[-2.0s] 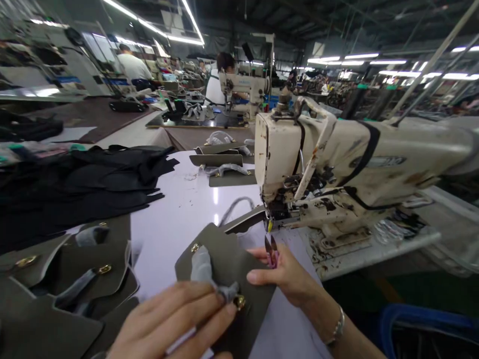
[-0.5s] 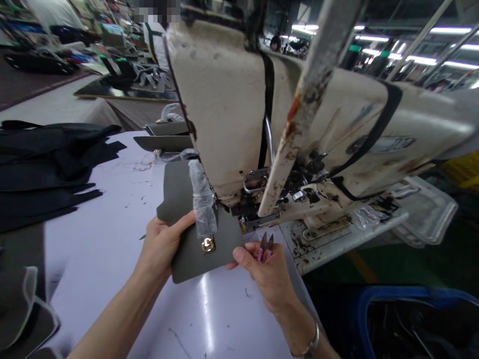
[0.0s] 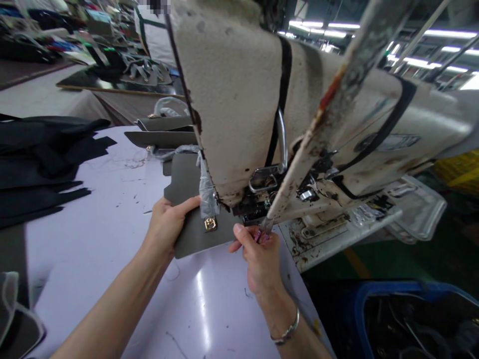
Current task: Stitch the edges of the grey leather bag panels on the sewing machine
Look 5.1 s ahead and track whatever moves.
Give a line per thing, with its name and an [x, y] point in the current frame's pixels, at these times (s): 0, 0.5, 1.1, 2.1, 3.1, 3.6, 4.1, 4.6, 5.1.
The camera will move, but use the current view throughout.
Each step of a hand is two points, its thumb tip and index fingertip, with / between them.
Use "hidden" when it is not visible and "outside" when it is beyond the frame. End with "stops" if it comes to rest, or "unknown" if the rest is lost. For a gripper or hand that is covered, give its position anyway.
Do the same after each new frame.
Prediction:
grey leather panel with plastic-wrapped handle: [201, 207] [200, 204] [199, 204] [190, 205] [158, 262] [162, 274] [199, 256] [188, 260] [188, 260]
grey leather panel with plastic-wrapped handle: [171, 220] [171, 220] [171, 220] [171, 220] [171, 220] [171, 220] [171, 220] [168, 221] [137, 235]
pink thread snips: [263, 234] [261, 233] [253, 238] [245, 236] [259, 236] [264, 239] [265, 233] [207, 248] [242, 245]
left hand: [204, 200]/[202, 195] [206, 197]/[202, 191] [205, 197]/[202, 189] [196, 197]/[191, 192] unknown
right hand: [237, 223]/[234, 243] [237, 220]/[235, 240] [233, 224]/[234, 250] [227, 219]/[225, 239] [235, 224]/[242, 242] [241, 233]/[240, 249] [248, 225]/[251, 247] [218, 220]/[187, 247] unknown

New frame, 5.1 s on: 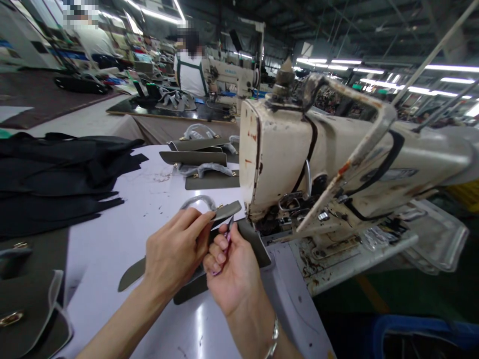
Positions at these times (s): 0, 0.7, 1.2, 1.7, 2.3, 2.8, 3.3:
grey leather panel with plastic-wrapped handle: [217, 264] [222, 258] [222, 265] [225, 270] [226, 268] [226, 264] [229, 264]
grey leather panel with plastic-wrapped handle: [180, 241] [220, 155] [220, 155] hidden hidden hidden hidden
pink thread snips: [261, 258] [296, 259] [289, 256] [287, 252] [288, 250] stops
left hand: [210, 223]/[213, 217] [253, 267]/[254, 269] [257, 272]/[262, 287] [249, 275]/[252, 282] [249, 270]/[251, 281] [251, 272]/[252, 278] unknown

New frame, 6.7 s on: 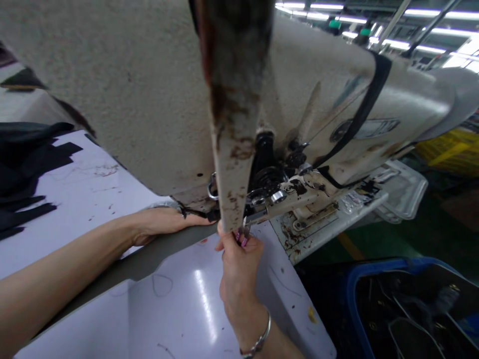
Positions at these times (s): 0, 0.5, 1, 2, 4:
grey leather panel with plastic-wrapped handle: [142, 261] [134, 266] [137, 288] [215, 295] [232, 282]
pink thread snips: [243, 235] [231, 238] [232, 236] [247, 232] [257, 241]
right hand: [223, 222]/[219, 247] [214, 223]/[213, 248] [215, 223]/[210, 243] [218, 231]/[218, 239] [224, 246]/[231, 245]

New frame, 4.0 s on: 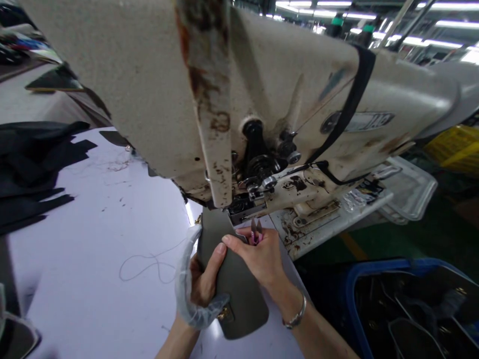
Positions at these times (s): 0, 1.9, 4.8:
grey leather panel with plastic-wrapped handle: [231, 271] [231, 256] [193, 235]
pink thread snips: [255, 233] [258, 219] [247, 218]
left hand: [228, 242]/[220, 239] [223, 214]/[223, 209] [211, 203]/[212, 199]
right hand: [224, 237]/[230, 237] [232, 223]/[235, 231] [226, 220]/[223, 233]

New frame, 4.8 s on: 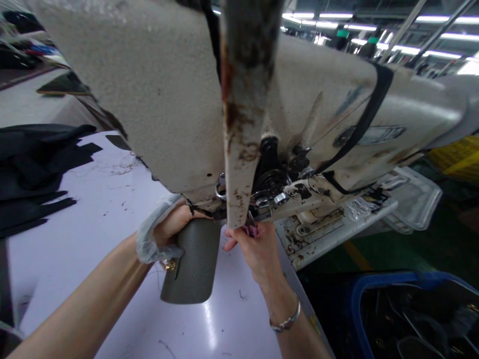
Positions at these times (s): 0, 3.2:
grey leather panel with plastic-wrapped handle: [196, 244] [217, 248]
left hand: [216, 211]/[215, 207] [225, 220]/[210, 213]
right hand: [230, 229]/[227, 243] [237, 232]/[257, 245]

